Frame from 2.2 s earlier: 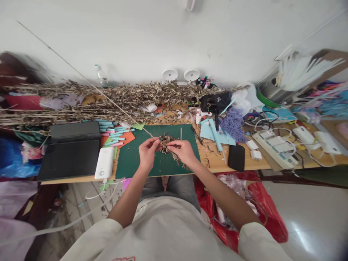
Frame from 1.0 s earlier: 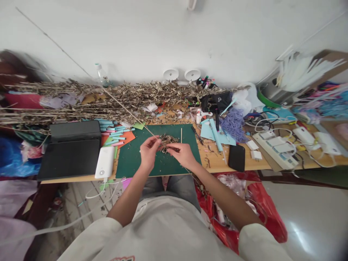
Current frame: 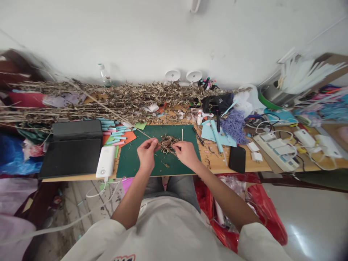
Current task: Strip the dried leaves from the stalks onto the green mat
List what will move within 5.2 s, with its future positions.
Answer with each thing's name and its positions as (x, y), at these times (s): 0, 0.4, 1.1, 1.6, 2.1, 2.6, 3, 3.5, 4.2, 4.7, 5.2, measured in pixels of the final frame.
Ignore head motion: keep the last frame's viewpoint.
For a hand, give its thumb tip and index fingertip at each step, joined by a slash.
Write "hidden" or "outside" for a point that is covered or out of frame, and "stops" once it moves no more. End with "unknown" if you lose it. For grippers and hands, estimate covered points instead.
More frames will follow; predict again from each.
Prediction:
long dried stalk: (103, 106) (105, 103) (107, 107) (105, 110) (109, 110) (109, 105) (111, 106) (109, 116) (94, 124) (93, 115) (97, 118)
left hand: (158, 140)/(157, 140) (157, 138)/(156, 139) (164, 144)/(162, 143) (153, 139)/(152, 137) (157, 141)/(155, 134) (155, 140)/(153, 136) (157, 139)/(154, 136) (148, 137)/(147, 137) (161, 147)/(161, 145) (158, 145)/(157, 144) (159, 145)/(158, 144)
right hand: (173, 146)/(171, 150) (169, 142)/(166, 137) (166, 146)/(165, 149) (174, 139)/(171, 139) (162, 150)/(160, 147) (172, 139)/(170, 138) (163, 151)/(160, 149) (174, 138)/(170, 136) (166, 150)/(163, 149) (173, 138)/(170, 135) (169, 155)/(165, 148)

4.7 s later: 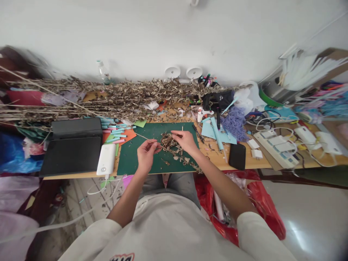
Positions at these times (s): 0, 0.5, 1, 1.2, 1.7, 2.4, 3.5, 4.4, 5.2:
long dried stalk: (92, 113) (97, 116) (97, 117) (96, 118) (96, 120) (96, 118) (94, 109) (95, 106) (91, 115)
right hand: (173, 136)/(170, 133) (169, 153)/(165, 146) (171, 148)/(169, 149) (172, 149)/(169, 149) (172, 148)/(170, 148) (175, 147)/(172, 147) (173, 154)/(169, 153) (176, 135)/(174, 132) (169, 149)/(165, 149)

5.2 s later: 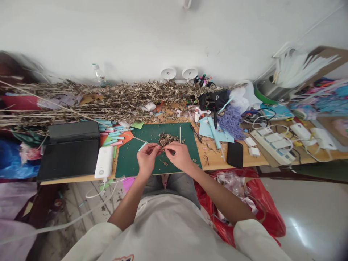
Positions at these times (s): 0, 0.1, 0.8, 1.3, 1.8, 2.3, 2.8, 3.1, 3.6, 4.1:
long dried stalk: (87, 118) (85, 119) (87, 120) (84, 122) (81, 134) (81, 134) (82, 131) (82, 133) (80, 133) (79, 135)
right hand: (167, 149)/(162, 150) (169, 147)/(166, 147) (166, 152)/(163, 152) (171, 146)/(167, 146) (163, 162)/(159, 145) (170, 146)/(169, 146) (166, 148)/(164, 140) (164, 151)/(162, 150) (169, 148)/(166, 150) (165, 156)/(162, 145)

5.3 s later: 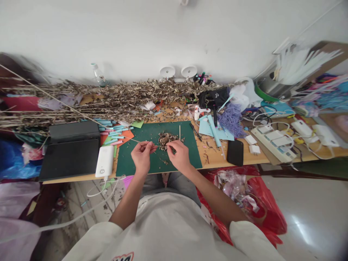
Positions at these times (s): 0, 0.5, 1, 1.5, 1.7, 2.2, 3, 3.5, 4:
long dried stalk: (79, 112) (77, 132) (77, 121) (77, 132) (76, 127) (68, 128) (69, 128) (68, 130) (69, 132)
left hand: (151, 142)/(150, 143) (148, 142)/(146, 143) (147, 142)/(146, 143) (143, 140)/(142, 141) (143, 140)/(142, 141) (138, 138)/(137, 139) (135, 134)/(133, 136) (128, 133)/(127, 134) (128, 135)/(127, 135)
right hand: (169, 146)/(165, 146) (170, 143)/(166, 135) (166, 148)/(164, 151) (176, 146)/(175, 148) (178, 145)/(177, 147) (172, 144)/(173, 145) (175, 139)/(175, 141) (177, 139)/(176, 142) (176, 138)/(173, 129)

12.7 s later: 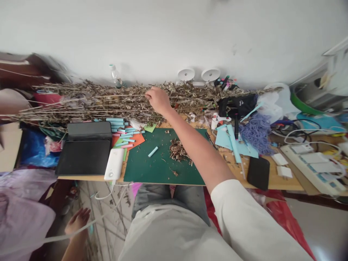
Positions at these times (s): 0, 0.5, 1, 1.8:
leafy dried stalk: (133, 95) (138, 90) (145, 95) hidden
right hand: (147, 95)/(148, 99) (154, 90)/(154, 95) (163, 94)/(162, 94) (194, 159)/(194, 160)

